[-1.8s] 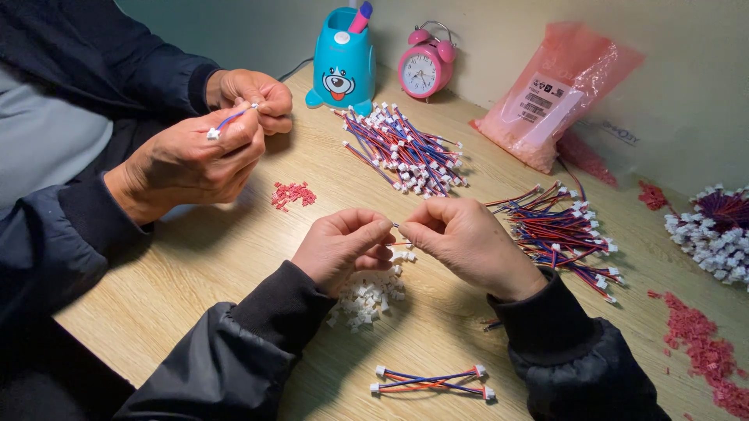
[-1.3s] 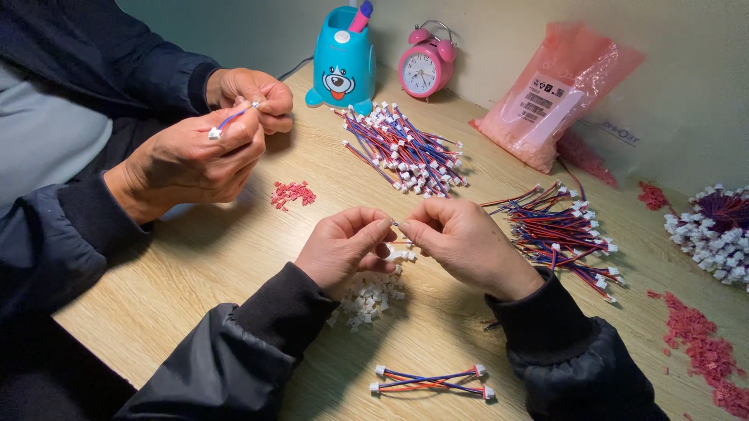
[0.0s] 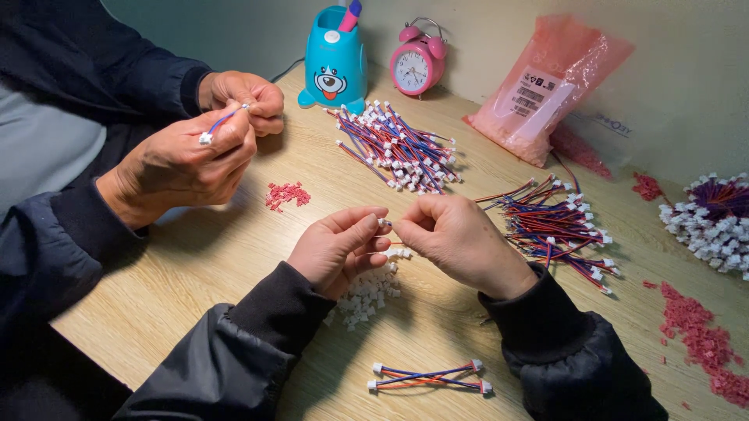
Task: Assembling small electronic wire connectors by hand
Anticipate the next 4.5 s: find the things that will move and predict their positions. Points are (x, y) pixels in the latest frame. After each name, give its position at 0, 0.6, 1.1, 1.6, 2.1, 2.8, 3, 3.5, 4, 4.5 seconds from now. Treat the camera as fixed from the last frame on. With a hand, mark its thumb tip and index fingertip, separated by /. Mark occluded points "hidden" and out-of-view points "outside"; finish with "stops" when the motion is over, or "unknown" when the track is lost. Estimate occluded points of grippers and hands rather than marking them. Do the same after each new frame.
blue and orange wire pair: (398, 234) (400, 234) (395, 229) (402, 221) (400, 216) (393, 217) (393, 217) (388, 221) (407, 341) (412, 364)
blue and orange wire pair: hidden hidden hidden hidden hidden hidden hidden hidden (539, 300) (529, 278)
small white connector housing: (383, 222) (386, 226) (382, 222) (377, 217) (375, 214) (378, 217) (378, 217) (381, 218) (362, 339) hidden
left hand: (375, 220)/(384, 213) (382, 222)/(387, 214) (380, 222)/(385, 217) (369, 212)/(379, 210) (368, 210)/(379, 209) (371, 213)/(381, 210) (372, 213)/(381, 210) (377, 216)/(383, 213) (360, 337)/(368, 327) (378, 366)/(385, 345)
right hand: (397, 229)/(399, 231) (399, 230)/(402, 233) (393, 226)/(391, 232) (389, 227)/(385, 224) (388, 219)/(388, 222) (394, 217)/(398, 223) (392, 216)/(399, 224) (387, 215)/(397, 223) (547, 286)/(539, 277) (543, 265)/(542, 267)

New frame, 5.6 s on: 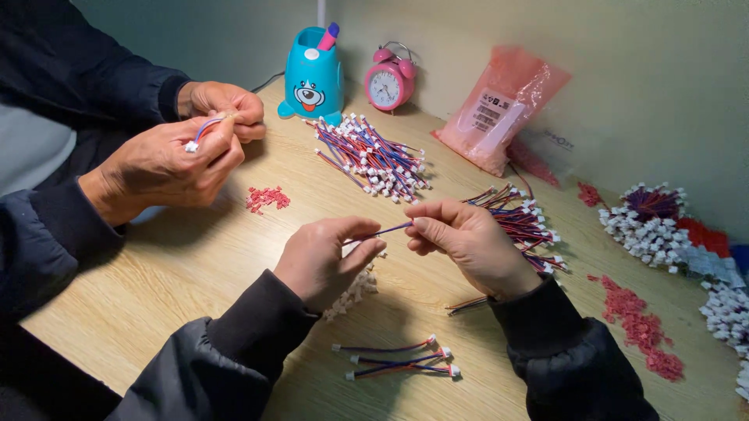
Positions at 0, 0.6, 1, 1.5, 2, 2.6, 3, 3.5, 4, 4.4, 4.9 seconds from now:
blue and orange wire pair: (382, 232) (387, 226) (387, 222) (378, 220) (374, 223) (374, 224) (391, 220) (390, 225) (383, 230) stops
left hand: (374, 240)/(380, 230) (369, 231)/(369, 237) (358, 233)/(358, 236) (357, 215)/(359, 214) (363, 223)/(363, 224) (364, 221)/(367, 225) (360, 216)/(362, 211) (369, 236)/(368, 234) (357, 225)/(358, 212) (368, 232)/(367, 228) (358, 225)/(362, 221)
right hand: (415, 220)/(407, 213) (408, 227)/(399, 217) (411, 219)/(406, 199) (385, 228)/(380, 231) (382, 228)/(375, 228) (378, 225)/(374, 231) (393, 220)/(390, 219) (394, 228)/(392, 224) (386, 226)/(386, 231) (379, 234)/(378, 236) (384, 229)/(383, 232)

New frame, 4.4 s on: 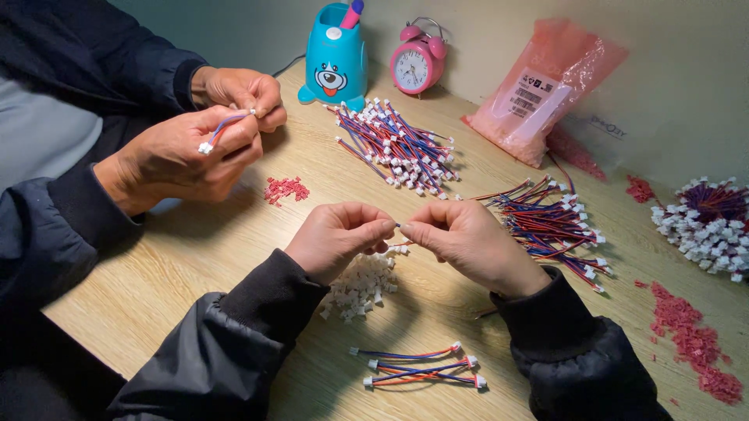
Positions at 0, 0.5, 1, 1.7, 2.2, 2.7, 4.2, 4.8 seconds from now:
blue and orange wire pair: (406, 234) (407, 232) (406, 236) (404, 249) (402, 250) (400, 247) (405, 226) (406, 228)
small white connector housing: (392, 225) (387, 221) (390, 228) (391, 243) (389, 244) (389, 246) (388, 227) (388, 228)
left hand: (394, 228)/(393, 223) (384, 220)/(387, 215) (386, 229)/(388, 213) (392, 240)/(391, 218) (388, 241)/(390, 216) (391, 241)/(392, 214) (384, 226)/(384, 207) (383, 227)/(383, 206)

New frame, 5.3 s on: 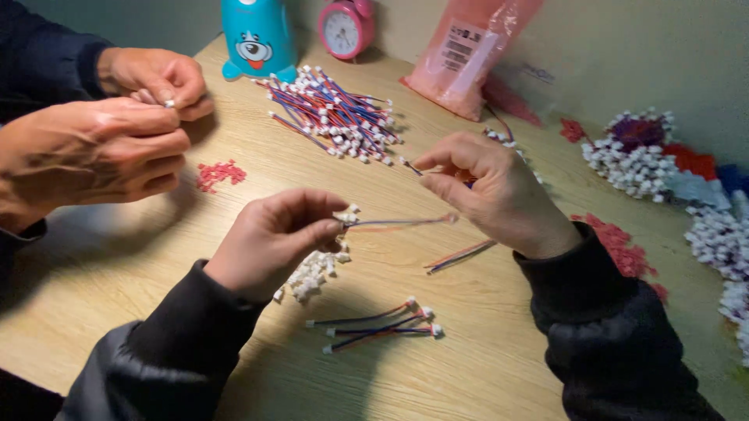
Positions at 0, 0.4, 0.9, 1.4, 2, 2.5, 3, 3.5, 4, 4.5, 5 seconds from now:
blue and orange wire pair: (398, 223) (379, 333) hidden hidden hidden hidden hidden hidden hidden hidden hidden
blue and orange wire pair: (461, 255) (459, 258) (438, 233) (387, 219) (366, 208) (371, 209) (359, 206) (349, 195) (342, 199) (339, 198) (374, 183)
left hand: (344, 231)/(344, 204) (331, 330)/(342, 319) (429, 269)/(427, 235) (375, 228)/(383, 223) (375, 219)/(378, 209) (355, 218)/(357, 215) (339, 217)/(340, 217) (328, 198)/(329, 193) (335, 202)/(337, 203) (334, 193)/(336, 199) (356, 208)/(352, 195)
right hand: (421, 188)/(414, 181) (488, 246)/(486, 240) (452, 229)/(457, 227) (412, 221)/(403, 191) (377, 204)/(370, 196) (391, 206)/(389, 196) (385, 188)/(381, 177) (361, 203)/(359, 208) (356, 206)/(355, 211) (349, 204)/(346, 205) (374, 177)/(372, 176)

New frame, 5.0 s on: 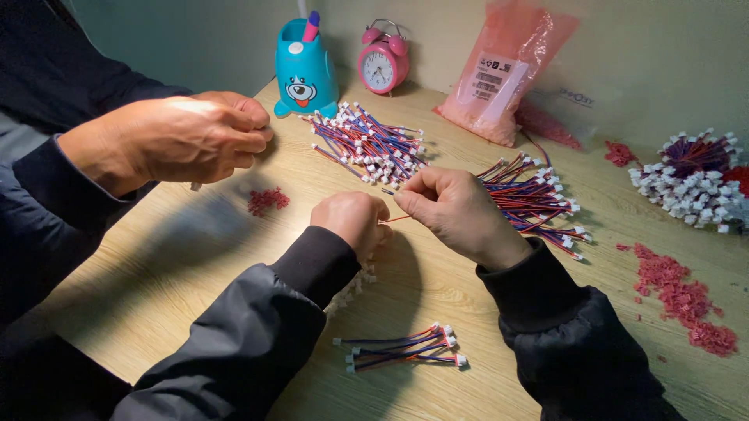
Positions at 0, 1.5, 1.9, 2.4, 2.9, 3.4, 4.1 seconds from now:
blue and orange wire pair: (398, 206) (384, 233) (385, 236) (381, 238) (380, 216) (382, 215) (373, 219)
left hand: (386, 229)/(383, 217) (360, 216)/(374, 214) (365, 220)/(377, 218) (369, 224)/(378, 220) (355, 210)/(366, 203) (357, 212)/(364, 196) (358, 213)/(364, 195)
right hand: (400, 200)/(399, 199) (382, 227)/(380, 228) (382, 228)/(380, 230) (379, 230)/(381, 236) (366, 224)/(364, 219) (378, 218)/(385, 221) (372, 220)/(378, 222)

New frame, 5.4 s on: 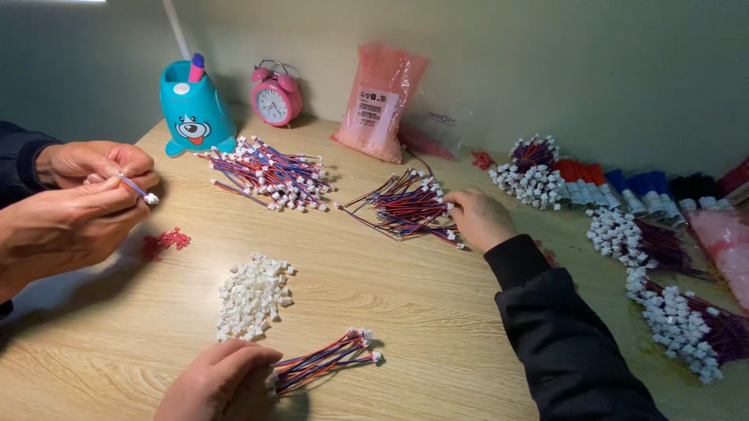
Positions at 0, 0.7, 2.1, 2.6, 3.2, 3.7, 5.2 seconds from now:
blue and orange wire pair: (442, 210) (446, 187) (307, 239) (282, 234) (276, 239) (273, 239) (290, 229)
left hand: (271, 368)/(280, 359) (293, 291)/(294, 256) (278, 252)/(281, 254) (273, 251)/(276, 245) (267, 242)/(272, 241) (266, 240)/(272, 237) (269, 241)/(265, 227)
right hand: (453, 209)/(446, 203) (465, 170)/(475, 191) (328, 215)/(325, 205) (288, 233)/(295, 243) (283, 233)/(285, 241) (283, 239)/(283, 245) (289, 222)/(290, 229)

